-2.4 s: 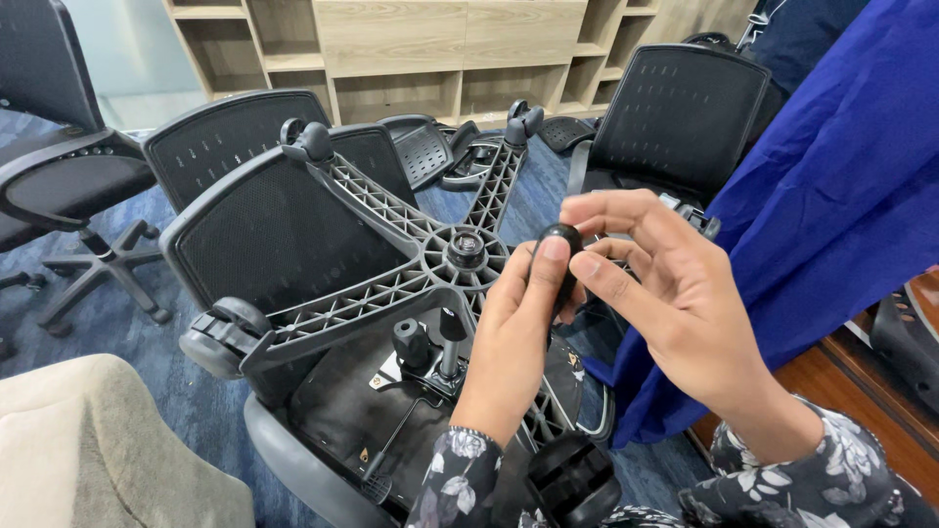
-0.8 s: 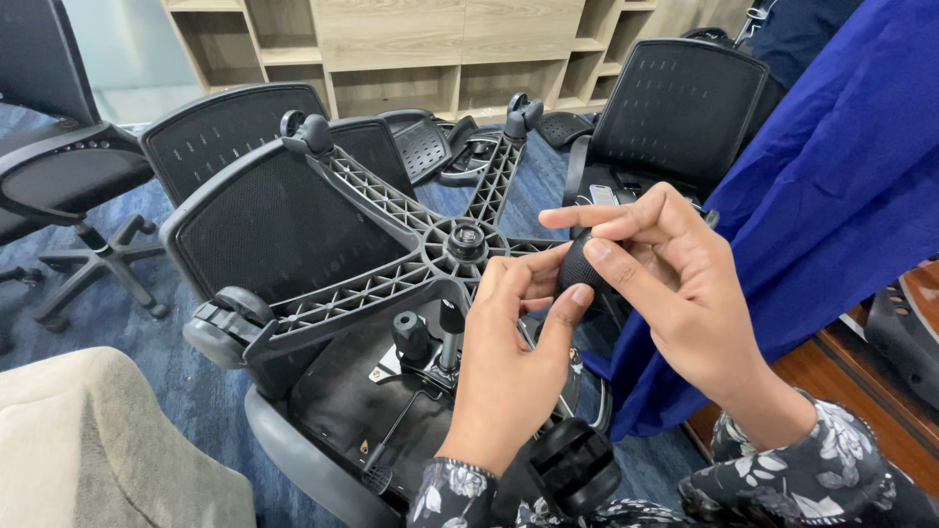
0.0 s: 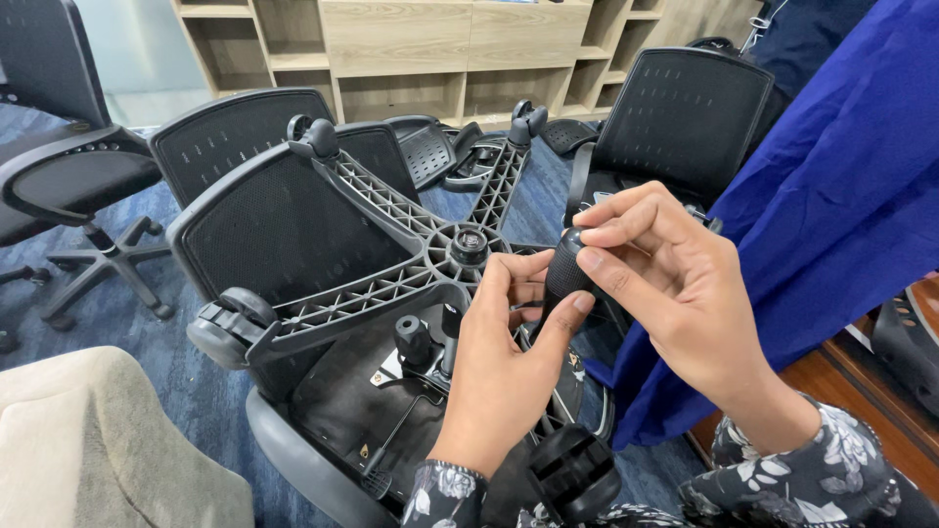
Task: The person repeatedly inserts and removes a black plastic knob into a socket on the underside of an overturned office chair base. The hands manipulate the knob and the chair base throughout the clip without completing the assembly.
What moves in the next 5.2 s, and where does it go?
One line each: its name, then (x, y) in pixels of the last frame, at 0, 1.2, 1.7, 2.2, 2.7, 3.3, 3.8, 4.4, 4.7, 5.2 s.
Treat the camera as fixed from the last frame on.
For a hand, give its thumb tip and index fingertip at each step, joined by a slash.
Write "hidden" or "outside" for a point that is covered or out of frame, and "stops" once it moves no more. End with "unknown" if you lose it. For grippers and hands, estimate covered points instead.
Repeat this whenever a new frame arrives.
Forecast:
left hand: (587, 298)/(562, 267) (565, 290)/(566, 255) (607, 302)/(553, 260) (594, 297)/(565, 264) (593, 309)/(580, 244) (587, 303)/(567, 265) (590, 318)/(553, 285) (582, 315)/(573, 262) (599, 323)/(549, 297) (598, 308)/(567, 269)
right hand: (592, 260)/(596, 249) (593, 254)/(570, 223) (595, 265)/(582, 246) (608, 259)/(588, 228) (603, 257)/(576, 221) (594, 258)/(562, 222) (591, 273)/(557, 234) (610, 248)/(576, 223) (593, 273)/(584, 240) (607, 254)/(598, 229)

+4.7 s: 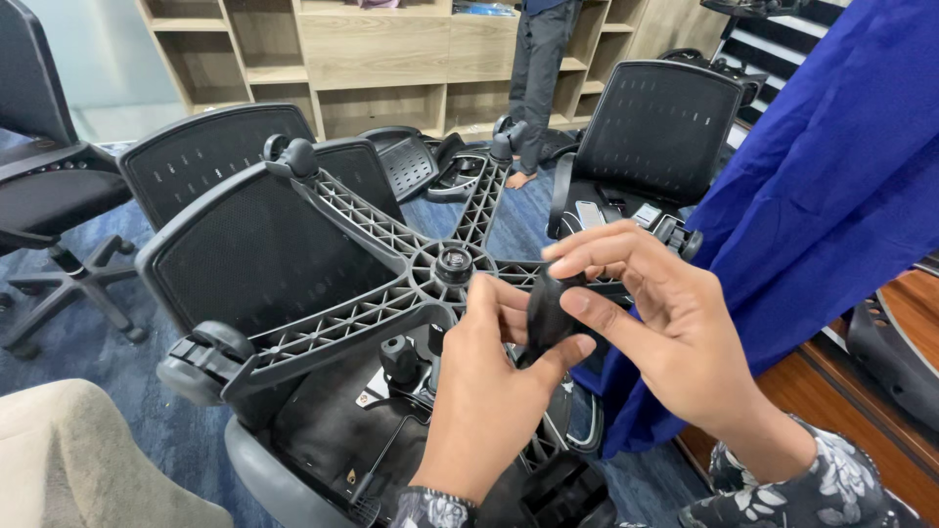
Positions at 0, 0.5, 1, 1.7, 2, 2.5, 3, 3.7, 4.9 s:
black-handled screwdriver: (549, 312) (558, 303) (557, 296) (545, 311) (547, 302) (537, 318) (531, 318) (525, 322) (529, 333)
left hand: (579, 349)/(528, 323) (577, 335)/(545, 295) (553, 324)/(552, 262) (582, 330)/(534, 254) (574, 320)/(556, 244) (575, 326)/(540, 252) (558, 332)/(532, 263) (553, 331)/(526, 269) (559, 354)/(523, 305)
right hand: (570, 301)/(560, 269) (583, 283)/(574, 257) (570, 314)/(557, 268) (570, 313)/(555, 274) (579, 293)/(559, 267) (571, 303)/(551, 282) (557, 333)/(542, 286) (551, 333)/(533, 288) (530, 332)/(534, 289)

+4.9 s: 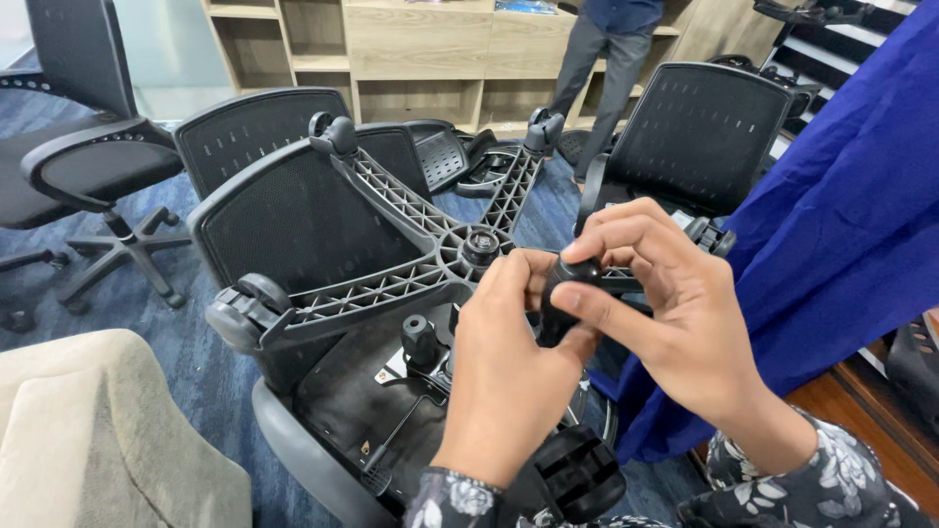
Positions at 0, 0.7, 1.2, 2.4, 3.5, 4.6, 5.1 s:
black-handled screwdriver: (563, 301) (562, 301) (567, 299) (564, 277) (553, 290) (571, 276) (575, 273)
left hand: (590, 324)/(558, 276) (594, 331)/(559, 275) (597, 324)/(571, 255) (577, 312)/(561, 246) (596, 319)/(539, 209) (586, 303)/(562, 199) (594, 298)/(555, 234)
right hand: (565, 297)/(572, 257) (576, 281)/(571, 258) (578, 278)/(578, 257) (599, 267)/(572, 243) (579, 288)/(560, 267) (580, 291)/(593, 250) (589, 258)/(587, 237)

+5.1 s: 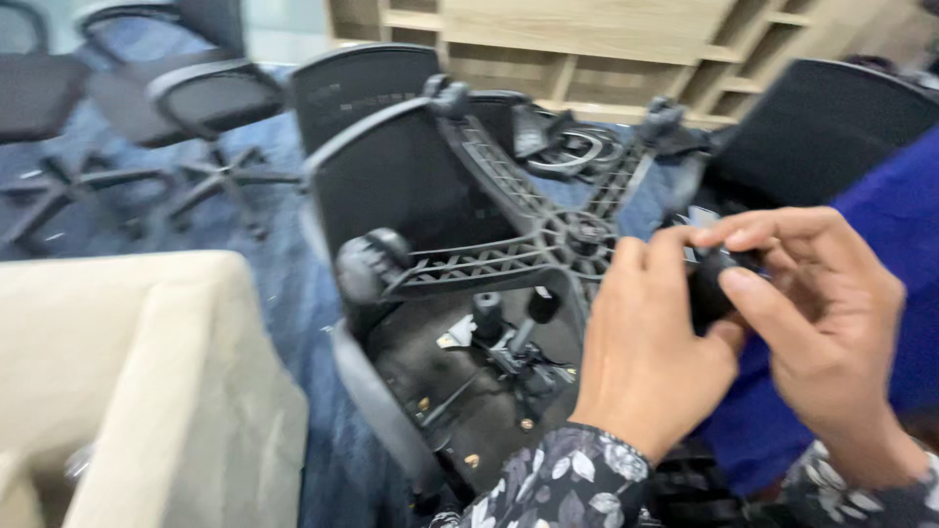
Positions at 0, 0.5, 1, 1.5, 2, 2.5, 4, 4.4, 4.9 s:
black-handled screwdriver: (713, 289) (641, 288) (660, 271) (674, 293) (718, 314) (717, 303) (714, 321) (709, 310) (702, 295)
left hand: (732, 319)/(692, 242) (686, 316)/(636, 282) (668, 317)/(653, 261) (691, 348)/(672, 286) (716, 373)/(672, 329) (684, 359)/(688, 294) (673, 371)/(686, 325) (694, 365)/(666, 330) (672, 349)/(671, 305)
right hand: (733, 275)/(739, 252) (681, 291)/(680, 249) (697, 255)/(691, 216) (716, 272)/(701, 243) (749, 312)/(734, 276) (775, 308)/(728, 248) (772, 316)/(699, 262) (724, 294)/(727, 263) (760, 296)/(735, 241)

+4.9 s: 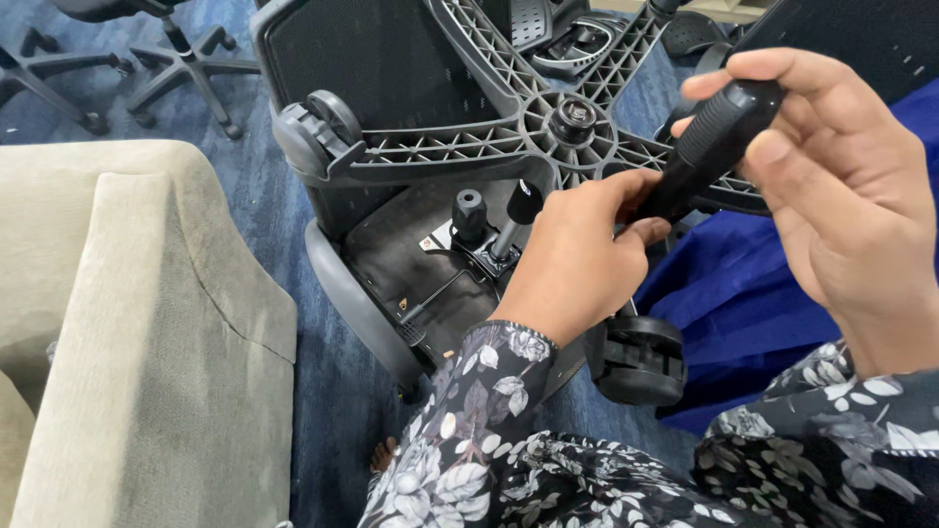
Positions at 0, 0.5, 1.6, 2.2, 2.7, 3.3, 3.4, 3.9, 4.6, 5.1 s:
black-handled screwdriver: (701, 155) (692, 160) (734, 169) (728, 157) (726, 180) (703, 146) (702, 151) (698, 153) stops
left hand: (658, 224)/(666, 177) (678, 232)/(678, 166) (685, 228)/(693, 188) (712, 235)/(695, 161) (699, 246)/(675, 208) (656, 222)/(673, 166) (663, 231)/(663, 182) (682, 228)/(667, 187) (665, 232)/(663, 185) (685, 227)/(660, 182)
right hand: (766, 145)/(752, 76) (770, 124)/(746, 62) (814, 111)/(820, 87) (826, 109)/(784, 66) (853, 82)/(801, 54) (791, 88)/(739, 51) (801, 93)/(735, 50) (793, 96)/(731, 73) (801, 82)/(712, 74) (792, 90)/(744, 70)

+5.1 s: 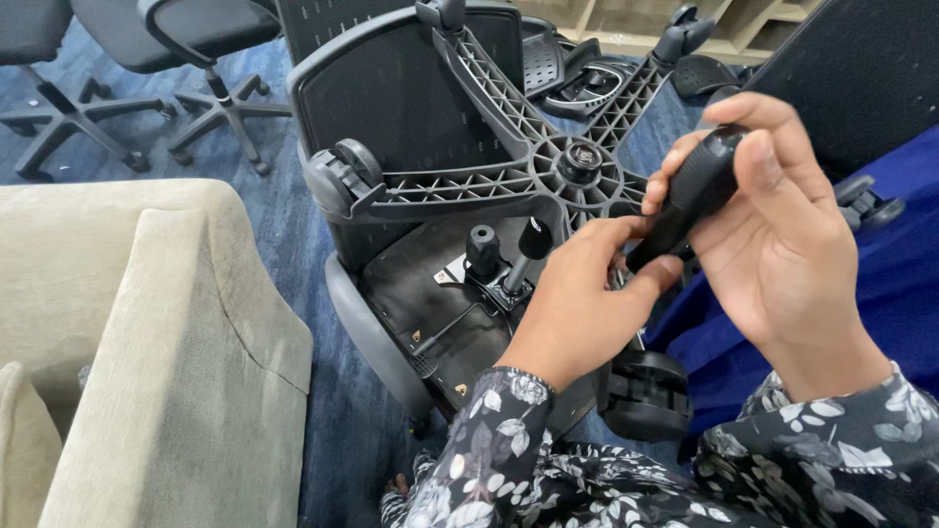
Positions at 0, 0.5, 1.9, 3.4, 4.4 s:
black-handled screwdriver: (684, 202) (684, 209) (711, 210) (707, 236) (687, 210)
left hand: (678, 265)/(654, 222) (676, 282)/(649, 251) (669, 281)/(657, 250) (694, 291)/(691, 259) (674, 263)/(624, 250)
right hand: (764, 145)/(721, 125) (745, 148)/(698, 146) (828, 126)/(761, 162) (789, 69)/(730, 158) (653, 183)/(691, 154)

